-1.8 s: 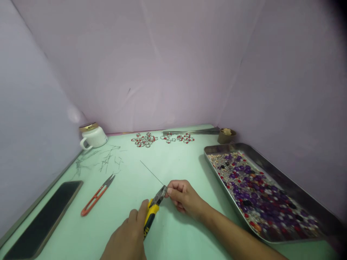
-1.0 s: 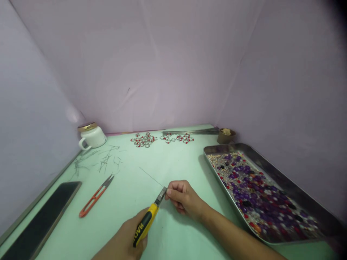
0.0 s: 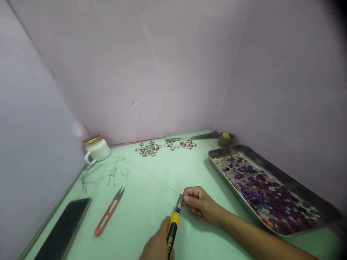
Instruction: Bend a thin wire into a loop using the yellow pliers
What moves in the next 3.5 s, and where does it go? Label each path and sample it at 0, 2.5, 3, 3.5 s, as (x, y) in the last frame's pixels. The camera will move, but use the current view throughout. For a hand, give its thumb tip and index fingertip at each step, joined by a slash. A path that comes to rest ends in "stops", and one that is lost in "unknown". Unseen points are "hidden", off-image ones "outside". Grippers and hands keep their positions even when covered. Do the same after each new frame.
thin straight wire: (173, 190) (162, 186) (164, 188) (164, 190)

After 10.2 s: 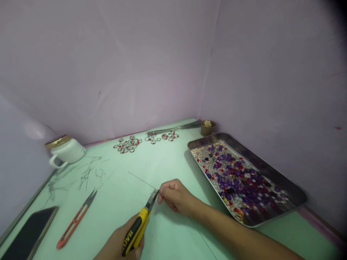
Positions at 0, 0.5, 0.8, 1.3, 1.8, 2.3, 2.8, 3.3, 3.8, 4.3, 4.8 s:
right hand: (162, 194)/(159, 202) (160, 194)/(157, 202) (159, 192)/(158, 201) (159, 189)/(161, 202) (156, 192)/(159, 201) (159, 190)/(162, 203) (156, 192)/(160, 202) (156, 189)/(159, 202) (158, 188)/(161, 201) (155, 192)/(158, 205) (157, 190)/(160, 203)

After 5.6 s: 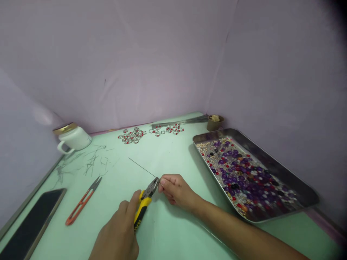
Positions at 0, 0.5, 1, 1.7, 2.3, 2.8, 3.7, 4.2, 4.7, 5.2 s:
yellow and black pliers: (144, 201) (142, 206) (144, 203) (144, 207) (145, 201) (142, 208) (145, 201) (142, 208) (141, 205) (138, 205)
thin straight wire: (144, 169) (148, 173) (143, 169) (147, 170) (145, 170) (147, 173) (139, 175) (147, 178) (137, 172) (139, 172)
left hand: (124, 229)/(139, 193) (148, 240)/(147, 236) (125, 231)/(140, 194) (150, 238)/(146, 231) (125, 228)/(140, 191) (149, 242)/(141, 237) (125, 231)/(137, 193) (147, 236)/(146, 243) (135, 226)/(147, 201) (139, 227)/(146, 220)
right hand: (158, 181)/(161, 191) (160, 181)/(161, 193) (158, 182)/(161, 192) (162, 180)/(164, 192) (160, 181)/(165, 189) (162, 181)/(168, 194) (158, 180)/(160, 191) (160, 183)/(162, 195) (158, 183)/(160, 193) (158, 184)/(159, 193)

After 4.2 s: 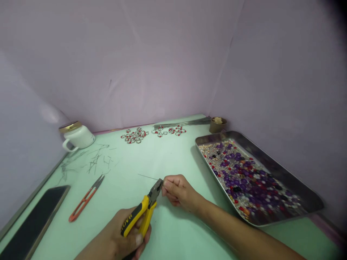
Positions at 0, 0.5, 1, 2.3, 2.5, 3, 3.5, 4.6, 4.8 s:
yellow and black pliers: (145, 207) (143, 204) (141, 204) (140, 200) (142, 205) (141, 196) (142, 205) (142, 198) (142, 198)
thin straight wire: (150, 178) (140, 171) (142, 172) (140, 171) (148, 176) (142, 172) (148, 176) (139, 171) (138, 171)
left hand: (150, 234)/(148, 242) (137, 224)/(149, 200) (141, 225)/(148, 219) (139, 219)/(146, 206) (148, 231)/(145, 235) (120, 223)/(135, 186) (149, 228)/(146, 233) (127, 220)/(138, 188) (129, 219)/(139, 189)

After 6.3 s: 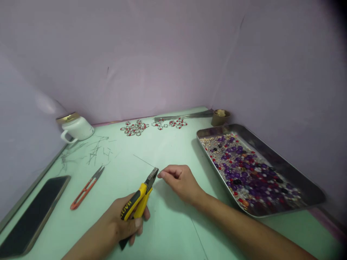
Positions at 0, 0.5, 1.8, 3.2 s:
left hand: (144, 221)/(147, 216) (141, 211)/(148, 195) (142, 213)/(150, 199) (137, 211)/(147, 184)
right hand: (161, 174)/(159, 180) (161, 174)/(158, 182) (161, 175)/(162, 187) (163, 171)/(163, 182)

